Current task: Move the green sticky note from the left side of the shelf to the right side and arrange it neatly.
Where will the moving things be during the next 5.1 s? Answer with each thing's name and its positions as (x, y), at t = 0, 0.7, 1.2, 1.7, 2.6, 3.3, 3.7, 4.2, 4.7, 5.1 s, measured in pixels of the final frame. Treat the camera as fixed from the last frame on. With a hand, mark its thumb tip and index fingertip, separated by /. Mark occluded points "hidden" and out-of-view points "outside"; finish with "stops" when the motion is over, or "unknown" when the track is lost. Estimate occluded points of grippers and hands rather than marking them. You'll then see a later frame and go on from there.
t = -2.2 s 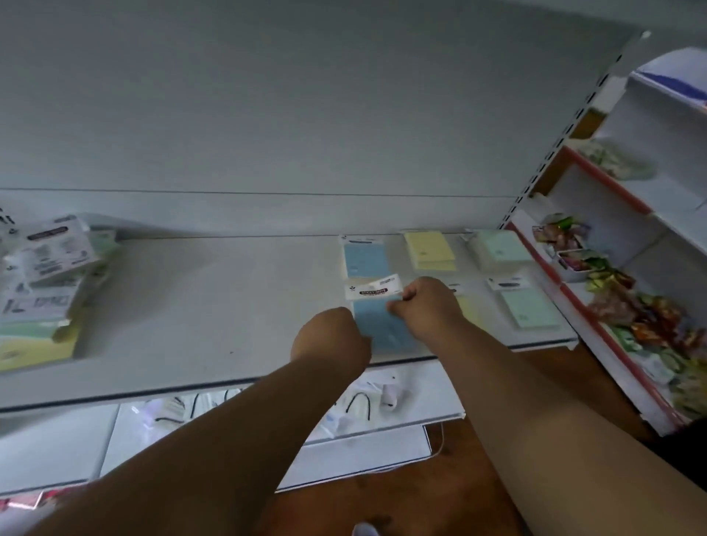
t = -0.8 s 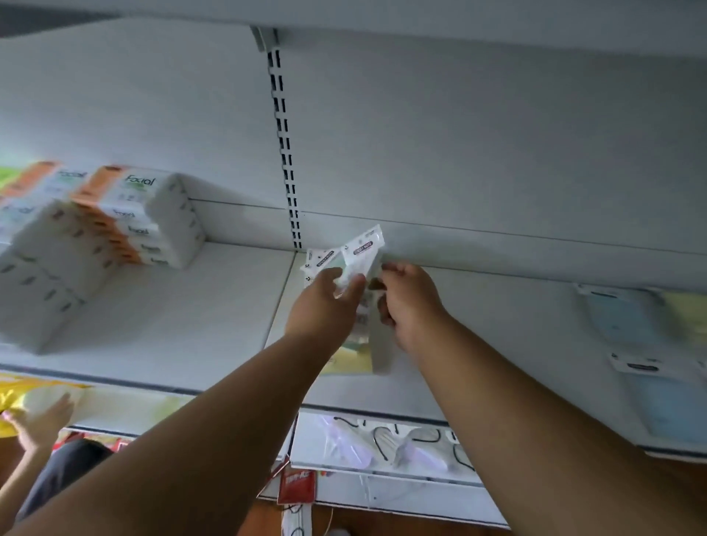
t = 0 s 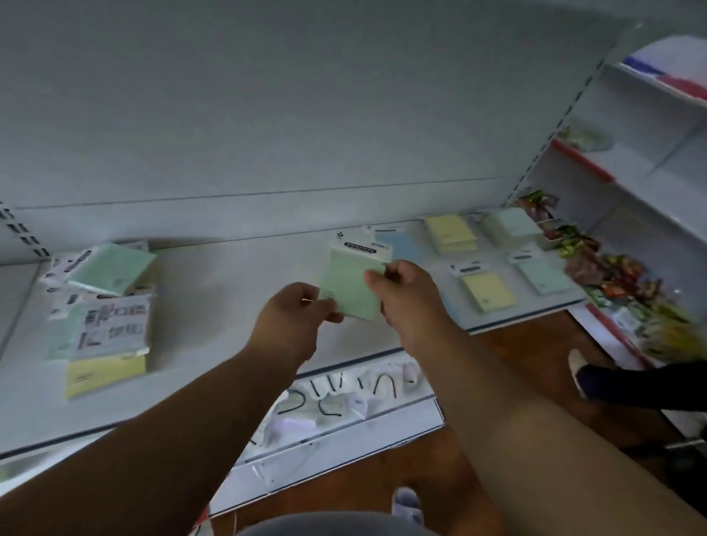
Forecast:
green sticky note pack: (353, 276) (606, 263) hidden hidden (461, 257) hidden hidden hidden hidden hidden
green sticky note pack: (108, 269) (108, 269) (108, 269) (108, 269) (227, 245) (509, 273) (523, 274) (544, 271) stops
yellow sticky note pack: (112, 325) (112, 325) (112, 325) (112, 325) (112, 325) (112, 325) (112, 325) (112, 325) (112, 325) (86, 288)
left hand: (327, 302)/(326, 304) (547, 283)/(541, 284) (518, 283)/(507, 282) (222, 298)/(218, 302) (175, 262)/(173, 264) (515, 285)/(505, 277) (552, 279)/(534, 279) (484, 285)/(478, 291) (164, 333)/(137, 323) (85, 303)/(100, 309)
right hand: (365, 271)/(374, 283) (555, 260)/(576, 267) (524, 253)/(531, 256) (222, 285)/(232, 289) (216, 255)/(220, 260) (544, 254)/(541, 265) (558, 251)/(564, 244) (493, 248)/(500, 245) (196, 302)/(206, 301) (130, 306)/(105, 307)

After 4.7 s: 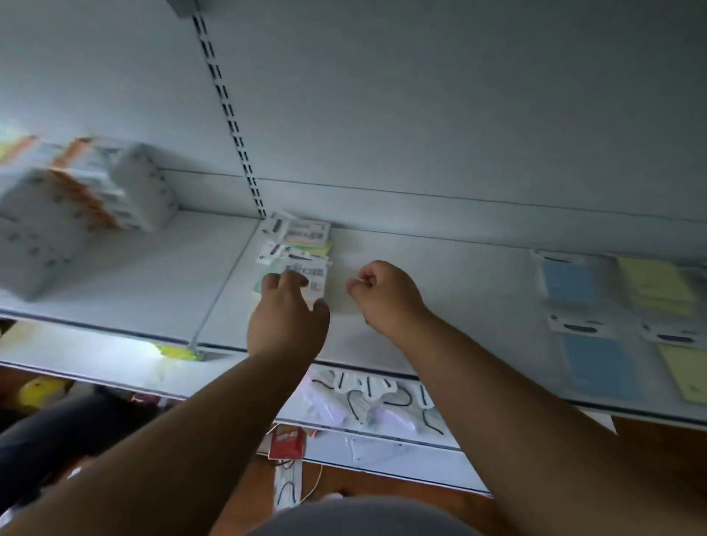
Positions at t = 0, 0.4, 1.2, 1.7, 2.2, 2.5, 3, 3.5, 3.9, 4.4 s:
yellow sticky note pack: (305, 276) (291, 249) (507, 297) (684, 355) (675, 358) (700, 360) stops
green sticky note pack: (268, 279) (268, 279) (268, 279) (268, 279) (268, 279) (268, 279) (291, 277) (321, 264) (527, 322) outside
left hand: (320, 298)/(304, 283) (280, 258)/(285, 265) (489, 324)/(476, 318) (703, 382)/(675, 395) (684, 378)/(673, 379) (575, 339)/(562, 348) (268, 288)/(251, 273) (294, 278)/(286, 268) (490, 331)/(487, 320) outside
right hand: (350, 281)/(356, 282) (304, 269)/(289, 264) (533, 305)/(544, 314) outside (701, 335)/outside (601, 304)/(616, 308) (303, 276)/(311, 280) (317, 271)/(316, 266) (544, 313)/(554, 332) outside

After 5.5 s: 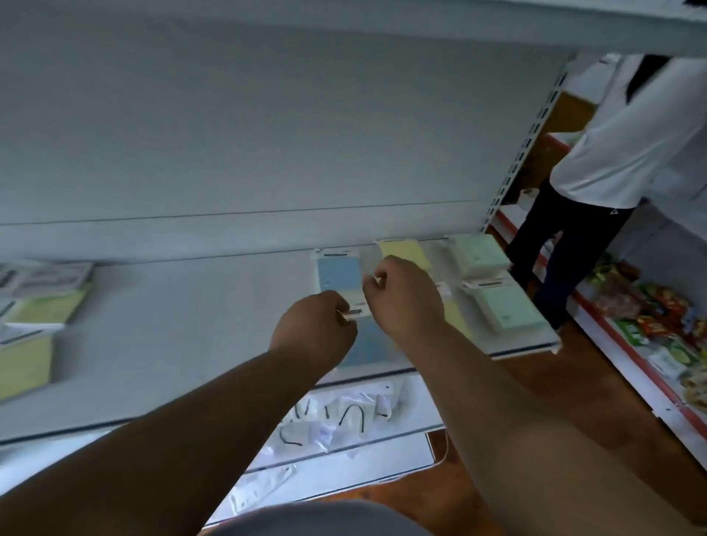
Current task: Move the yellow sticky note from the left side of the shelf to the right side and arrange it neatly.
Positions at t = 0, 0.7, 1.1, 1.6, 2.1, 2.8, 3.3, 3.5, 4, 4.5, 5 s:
yellow sticky note pack: (22, 364) (17, 362) (114, 336) (393, 317) (424, 316) (442, 315) stops
blue sticky note pack: (44, 277) (44, 277) (44, 277) (44, 277) (44, 277) (44, 277) (50, 282) (45, 279) (216, 294) (390, 318) (354, 332)
left hand: (348, 316)/(345, 301) outside (72, 354)/(59, 359) (364, 332)/(351, 344) (420, 323)/(406, 323) (125, 326)/(114, 337) outside outside (177, 321)/(170, 327) (376, 340)/(362, 329) (341, 351)/(327, 358)
right hand: (367, 272)/(376, 274) (24, 344)/(40, 359) (108, 327)/(120, 331) (395, 301)/(414, 317) (432, 293)/(448, 280) (141, 300)/(157, 307) (43, 292)/(61, 283) (46, 286)/(64, 277) (216, 277)/(228, 297) (404, 299)/(414, 313) (366, 311)/(380, 290)

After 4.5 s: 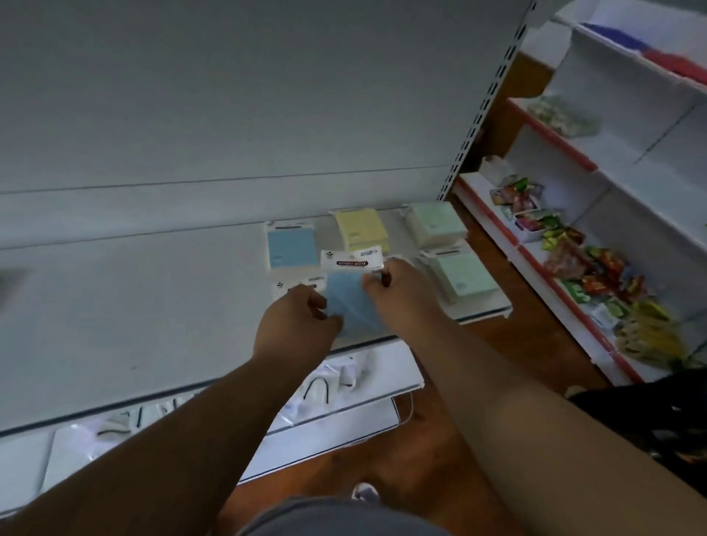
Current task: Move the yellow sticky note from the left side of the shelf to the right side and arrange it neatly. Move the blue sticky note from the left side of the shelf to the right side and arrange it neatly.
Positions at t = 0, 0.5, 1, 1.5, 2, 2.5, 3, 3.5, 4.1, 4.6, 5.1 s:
blue sticky note pack: (353, 292) (316, 308) stops
yellow sticky note pack: outside outside outside outside (1, 295) (299, 281) (386, 281) (404, 277) stops
stack of blue sticky note packs: (292, 244) (292, 244) (292, 244) (292, 244) (292, 244) (292, 244) (292, 244) (292, 244) (228, 265) outside outside
left hand: (339, 315)/(324, 305) (304, 329)/(288, 337) (56, 332)/(48, 344) outside outside (267, 310)/(257, 303) (385, 297)/(372, 292) (299, 280)/(288, 274) (200, 269)/(200, 272) outside outside
right hand: (367, 272)/(378, 285) (329, 286)/(343, 263) (74, 302)/(93, 295) outside (12, 285)/(27, 285) (313, 265)/(320, 270) (407, 264)/(417, 256) (337, 256)/(341, 257) (240, 254)/(262, 254) (22, 288)/(24, 270) outside

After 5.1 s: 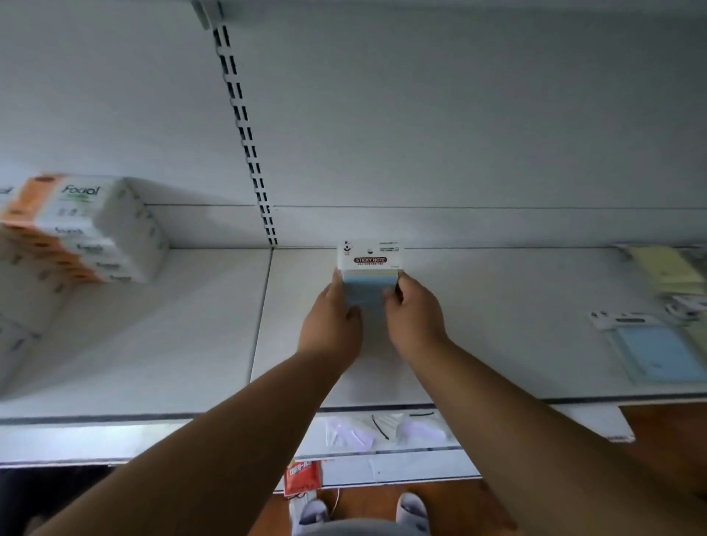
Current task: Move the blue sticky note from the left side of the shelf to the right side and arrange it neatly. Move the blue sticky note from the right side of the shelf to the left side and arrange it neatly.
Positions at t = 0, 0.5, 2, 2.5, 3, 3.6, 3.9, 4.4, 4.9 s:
blue sticky note pack: (654, 347) (654, 347) (654, 347) (654, 347) (654, 347) (654, 347) (654, 347) (625, 350) (635, 339)
stack of blue sticky note packs: (370, 276) (385, 278) stops
left hand: (351, 305)/(343, 268) (364, 305)/(362, 270) (360, 300)/(350, 303) (363, 302)/(350, 289) (355, 295)/(356, 295) (358, 288)/(353, 283) (379, 313)/(378, 297) (579, 350)/(578, 355) (625, 349)/(629, 354)
right hand: (390, 284)/(389, 280) (408, 281)/(407, 290) (401, 302)/(413, 303) (400, 305)/(407, 301) (398, 287)/(402, 288) (403, 283)/(406, 285) (440, 310)/(439, 313) (634, 334)/(619, 317) (657, 343)/(648, 323)

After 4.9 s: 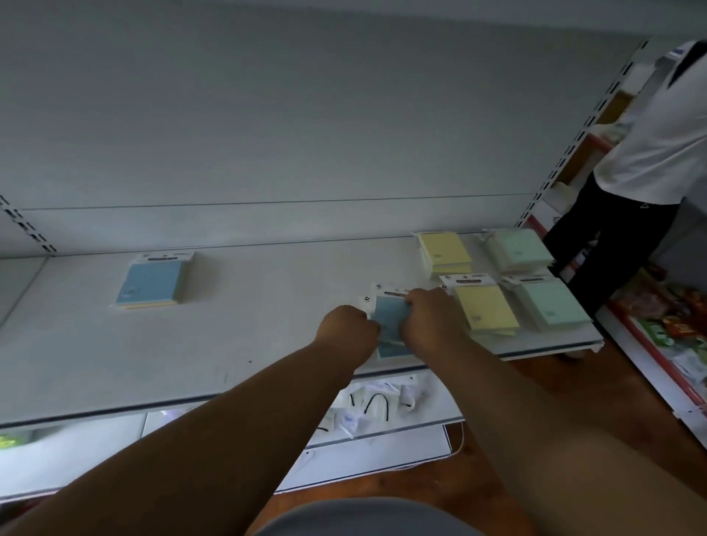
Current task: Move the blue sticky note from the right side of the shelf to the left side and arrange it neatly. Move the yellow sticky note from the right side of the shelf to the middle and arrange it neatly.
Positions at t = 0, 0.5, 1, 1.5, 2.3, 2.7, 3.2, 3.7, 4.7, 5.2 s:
blue sticky note pack: (390, 317) (299, 319) (109, 339) (96, 344) (117, 360) (124, 360) (124, 359) (129, 360) (115, 362) (115, 362)
left hand: (370, 327)/(374, 332) (269, 319)/(271, 304) (80, 365)/(88, 346) (59, 366)/(74, 350) (99, 391)/(97, 379) (104, 390)/(105, 377) (86, 400)/(80, 392) (95, 364)/(107, 353) (92, 331)/(89, 319) (350, 315)/(353, 308)
right hand: (407, 320)/(409, 302) (315, 319)/(318, 316) (136, 333)/(147, 320) (127, 357)/(135, 347) (135, 399)/(157, 394) (140, 394)/(167, 395) (136, 386)/(165, 396) (157, 357)/(162, 358) (184, 325)/(191, 333) (407, 280)/(409, 284)

